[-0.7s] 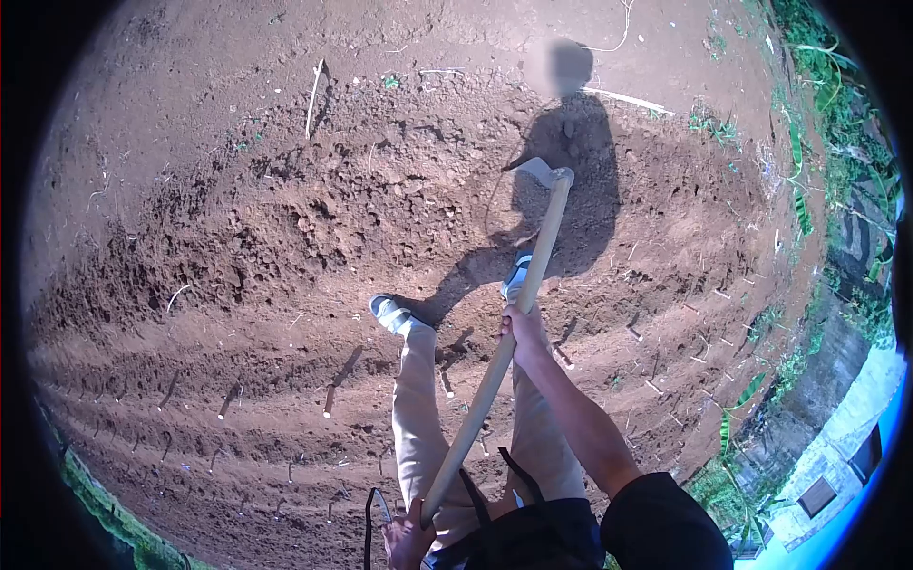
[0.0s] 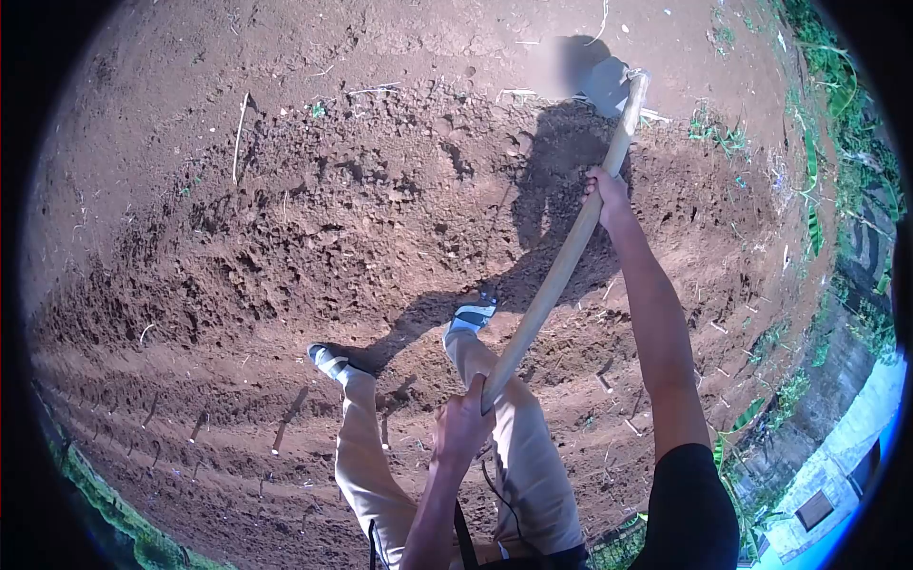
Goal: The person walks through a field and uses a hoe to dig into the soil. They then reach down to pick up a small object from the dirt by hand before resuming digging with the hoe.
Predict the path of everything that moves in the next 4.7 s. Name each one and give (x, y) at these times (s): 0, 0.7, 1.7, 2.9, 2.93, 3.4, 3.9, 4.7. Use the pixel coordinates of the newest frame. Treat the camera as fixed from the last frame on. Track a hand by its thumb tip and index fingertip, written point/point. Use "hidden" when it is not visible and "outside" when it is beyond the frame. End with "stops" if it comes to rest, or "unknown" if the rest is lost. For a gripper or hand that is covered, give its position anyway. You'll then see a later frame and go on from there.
hoe with long wooden handle: (583, 228) (492, 272) (333, 391) (350, 275) (343, 282) (257, 405) (316, 425) (576, 406)
left hand: (488, 410)/(481, 384) (458, 486)/(444, 469) (310, 556)/(300, 538) (321, 488)/(313, 464) (316, 492)/(308, 468) (254, 557)/(242, 539) (242, 563)/(233, 550) (455, 487)/(458, 463)
right hand: (585, 174)/(593, 175) (487, 215)/(490, 218) (343, 323)/(353, 322) (369, 222)/(373, 224) (363, 227)/(366, 230) (270, 357)/(279, 353) (296, 421)/(309, 421) (587, 370)/(585, 371)

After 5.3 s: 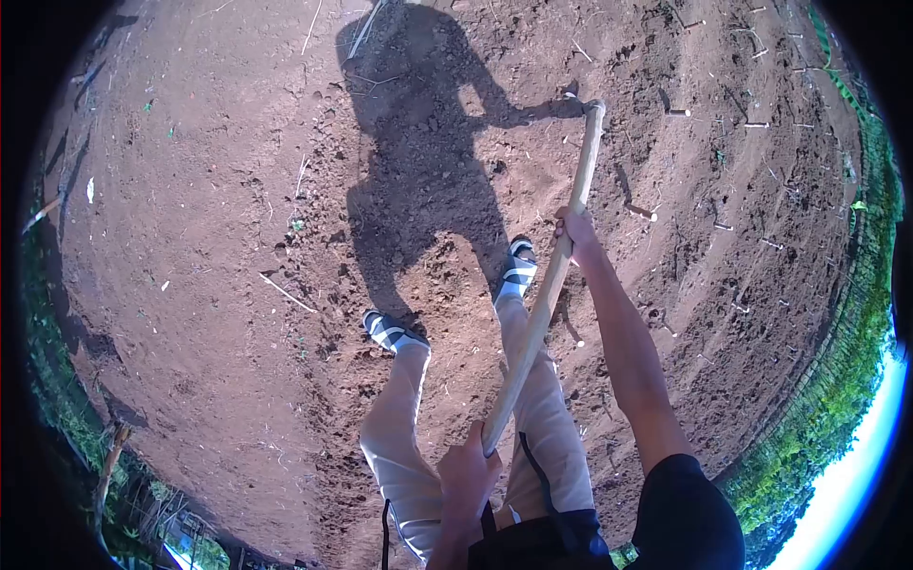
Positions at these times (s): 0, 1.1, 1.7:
hoe with long wooden handle: (561, 258) (634, 177) (565, 295)
left hand: (494, 456)/(478, 429) (594, 329)/(582, 302) (504, 465)/(491, 443)
right hand: (557, 214)/(561, 214) (624, 132)/(632, 135) (563, 249)/(574, 246)

